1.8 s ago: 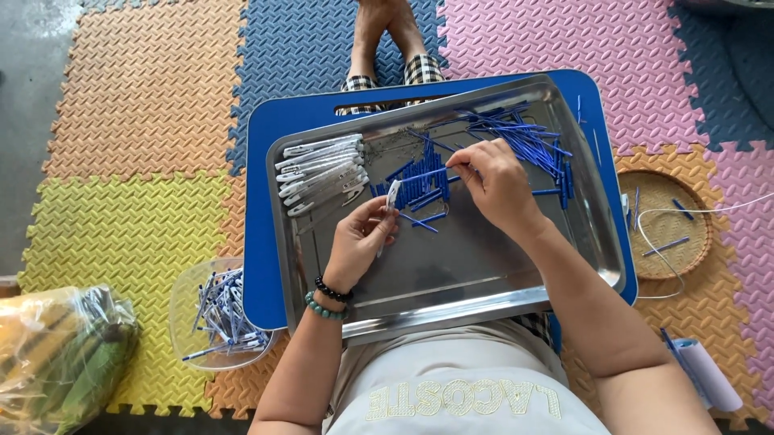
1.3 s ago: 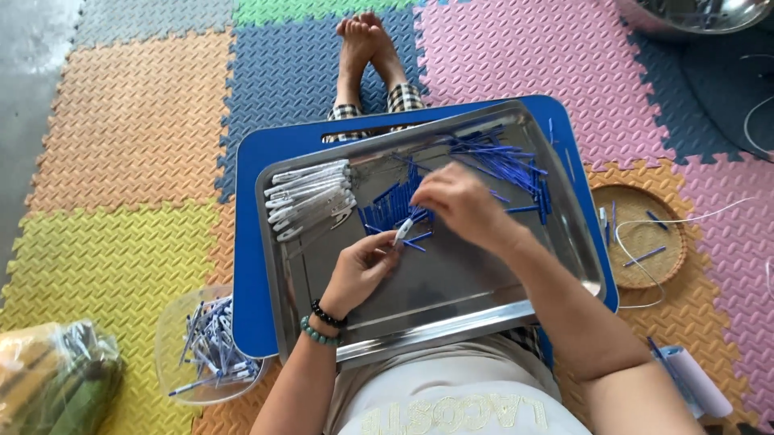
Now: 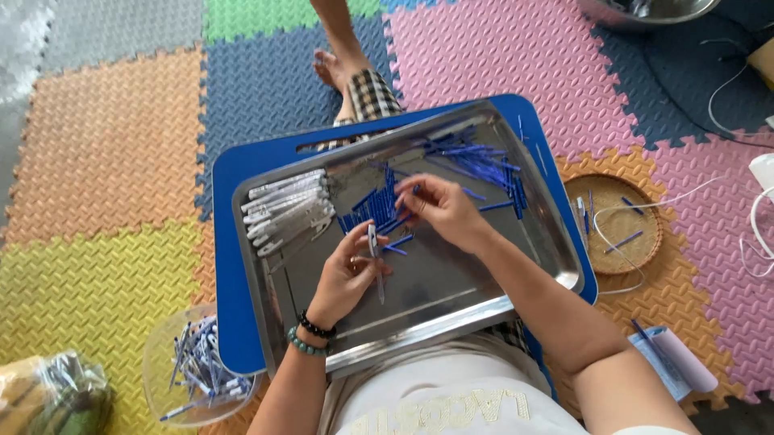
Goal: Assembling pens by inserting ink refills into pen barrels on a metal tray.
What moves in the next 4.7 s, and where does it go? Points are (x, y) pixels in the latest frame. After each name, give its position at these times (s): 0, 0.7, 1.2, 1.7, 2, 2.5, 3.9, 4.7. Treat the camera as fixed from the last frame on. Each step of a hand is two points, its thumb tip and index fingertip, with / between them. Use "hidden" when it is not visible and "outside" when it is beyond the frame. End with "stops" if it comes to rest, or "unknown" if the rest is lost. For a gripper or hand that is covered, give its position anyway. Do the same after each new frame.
clear pen barrel with white clip: (376, 260) (382, 263) (376, 261) (377, 265) (378, 266) (379, 265) (379, 248) (290, 244)
short blue pen plunger: (409, 196) (387, 213) (379, 221) (386, 225) (386, 223) (391, 224) hidden hidden
left hand: (376, 262)/(369, 222) (384, 267)/(381, 230) (378, 263)/(373, 226) (380, 267)/(379, 233) (381, 269)/(383, 239) (380, 266)/(385, 245) (377, 258)/(382, 246) (285, 244)/(291, 230)
right hand: (406, 196)/(399, 187) (387, 206)/(382, 186) (389, 222)/(378, 218) (395, 223)/(383, 225) (386, 215)/(384, 198) (394, 212)/(395, 204) (394, 204)/(391, 205) (384, 215)/(376, 208)

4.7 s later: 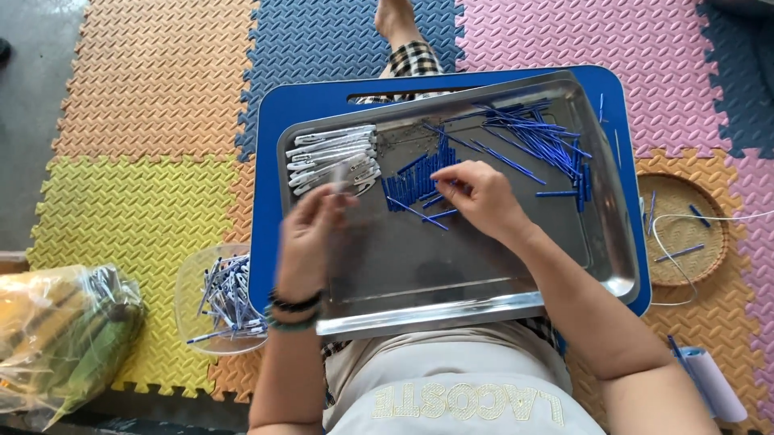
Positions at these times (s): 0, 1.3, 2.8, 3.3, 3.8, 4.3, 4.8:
clear pen barrel with white clip: hidden (358, 206) (438, 226) (418, 213) (424, 215) (431, 222) (425, 216)
thin blue ink refill: hidden hidden (519, 172) (510, 165) (451, 137) (456, 142) hidden
short blue pen plunger: (555, 193) (555, 193) (555, 193) (555, 193) (555, 193) (555, 193) (515, 178)
left hand: (334, 199)/(342, 185) (355, 215)/(362, 205) (437, 238)/(442, 209) (419, 218)/(418, 194) (427, 223)/(425, 197) (432, 229)/(433, 201) (425, 224)/(423, 193)
right hand: (439, 185)/(432, 176) (452, 195)/(444, 179) (458, 190)/(455, 187) (496, 141)/(495, 136) (453, 141)/(455, 133) (454, 156)/(478, 95) (522, 195)/(524, 190)

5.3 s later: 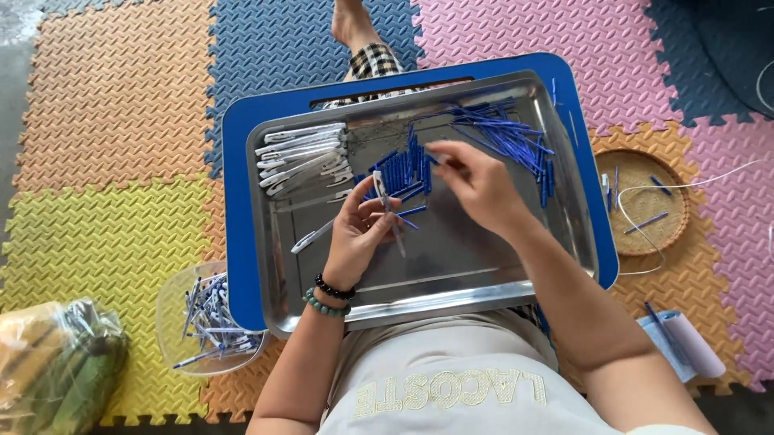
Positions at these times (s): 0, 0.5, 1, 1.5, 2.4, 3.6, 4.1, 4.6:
clear pen barrel with white clip: (389, 211) (387, 211) (385, 210) (390, 216) (399, 225) (398, 224) (396, 220) (372, 211)
short blue pen plunger: (433, 157) (367, 145) (396, 154) (399, 171) (403, 171) (396, 176) hidden hidden
left hand: (389, 213)/(372, 177) (382, 211)/(372, 178) (386, 213)/(374, 180) (394, 220)/(386, 184) (402, 227)/(402, 203) (401, 224)/(401, 198) (400, 222)/(401, 204) (371, 210)/(367, 183)
right hand: (437, 171)/(429, 154) (376, 145)/(374, 147) (405, 158)/(401, 160) (411, 167)/(409, 167) (411, 163)/(405, 154) (408, 165)/(404, 164) (404, 172)/(403, 175) (428, 140)/(420, 126)

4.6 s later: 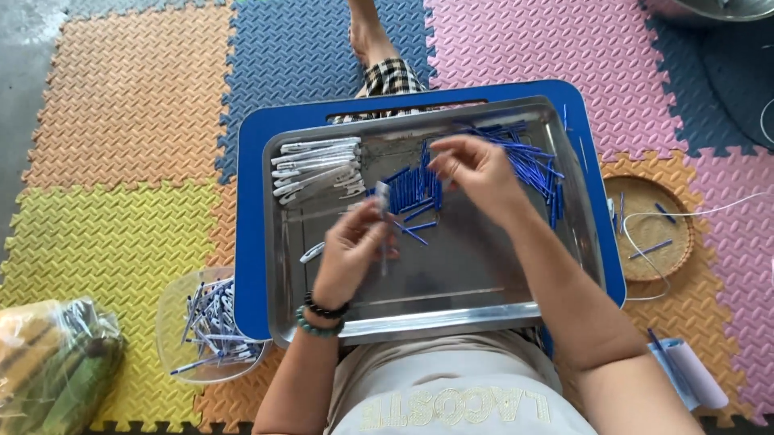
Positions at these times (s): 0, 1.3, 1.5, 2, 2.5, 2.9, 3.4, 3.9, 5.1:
clear pen barrel with white clip: (383, 225) (195, 232) hidden hidden hidden hidden hidden hidden hidden
clear pen barrel with white clip: (322, 248) (322, 248) (322, 248) (336, 237) (408, 221) (407, 236) (406, 239) (391, 228) (403, 238)
thin blue ink refill: (408, 231) (408, 231) (408, 231) hidden hidden hidden hidden (412, 204) (405, 228)
left hand: (383, 224)/(379, 197) (208, 252)/(190, 220) (181, 277)/(150, 257) (313, 261)/(309, 249) (399, 198)/(398, 191) (405, 218)/(410, 208) (405, 220)/(411, 208) (377, 200)/(385, 181) (400, 213)/(408, 200)
right hand: (441, 159)/(434, 145) (412, 164)/(406, 152) (430, 180)/(427, 167) (401, 227)/(396, 221) (431, 180)/(438, 171) (415, 197)/(419, 187) (418, 204)/(413, 204) (416, 202)/(406, 202) (422, 205)/(412, 197)

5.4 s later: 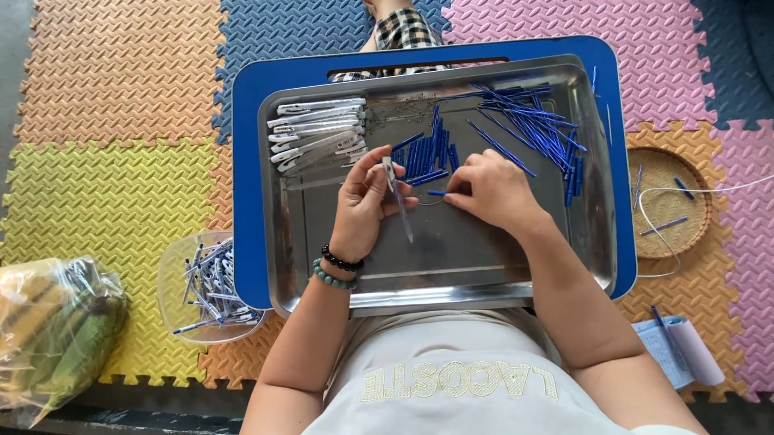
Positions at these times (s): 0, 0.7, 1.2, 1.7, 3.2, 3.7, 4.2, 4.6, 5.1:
clear pen barrel with white clip: (398, 198) (413, 216) (422, 223) (420, 226) (417, 214) (352, 198) hidden hidden hidden
clear pen barrel with white clip: hidden hidden hidden hidden (328, 182) (328, 182) (328, 182) (332, 183) (414, 190)
short blue pen plunger: (443, 193) (441, 172) (443, 173) (442, 171) hidden hidden hidden hidden hidden
left hand: (380, 169)/(386, 146) (412, 187)/(422, 170) (422, 195)/(431, 183) (421, 195)/(430, 185) (419, 192)/(427, 188) (354, 192)/(356, 166) (192, 249)/(173, 238) (343, 192)/(347, 178) (418, 192)/(418, 154)
right hand: (452, 198)/(453, 193) (444, 167)/(443, 158) (442, 158)/(442, 153) (445, 159)/(442, 153) (434, 166)/(431, 162) (500, 116)/(511, 94) (421, 118)/(426, 124) (438, 134)/(443, 128) (425, 162)/(421, 153)

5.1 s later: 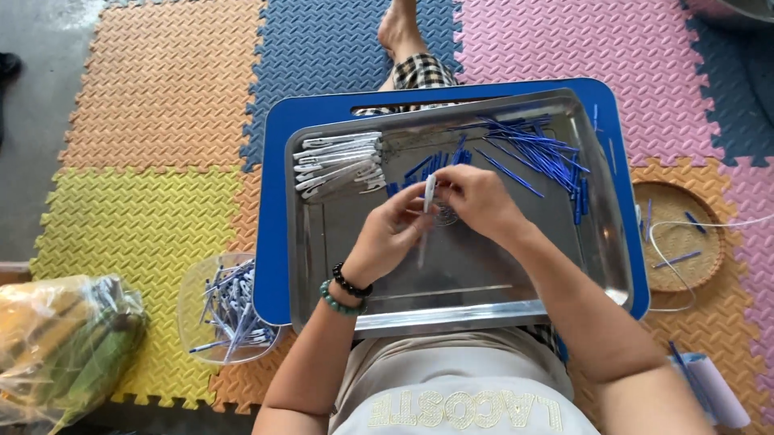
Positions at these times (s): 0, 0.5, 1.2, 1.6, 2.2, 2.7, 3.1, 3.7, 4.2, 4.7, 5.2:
clear pen barrel with white clip: (426, 217) (434, 238) (419, 226) (421, 233) (425, 245) (426, 241) (406, 221) (421, 230) (428, 242) (430, 246) (424, 239)
thin blue ink refill: (510, 173) (510, 173) (502, 168) (502, 152) (456, 170) (438, 201) hidden hidden hidden hidden hidden
short blue pen plunger: hidden hidden hidden hidden hidden hidden (450, 200) (464, 178) (448, 187) (445, 191) (445, 195)
left hand: (430, 219)/(430, 184) (434, 236)/(436, 203) (420, 221)/(414, 185) (421, 227)/(419, 188) (427, 240)/(434, 202) (425, 238)/(432, 199) (403, 216)/(389, 170) (419, 227)/(417, 194) (430, 240)/(432, 207) (430, 242)/(435, 211) (427, 234)/(432, 210)
right hand: (437, 191)/(433, 183) (440, 190)/(444, 180) (507, 176)/(513, 166) (507, 162)/(504, 159) (457, 187)/(453, 186) (442, 188)/(429, 189) (455, 205)/(459, 195) (462, 171)/(462, 166) (458, 174)/(451, 165) (450, 180)/(445, 172) (451, 181)/(451, 176)

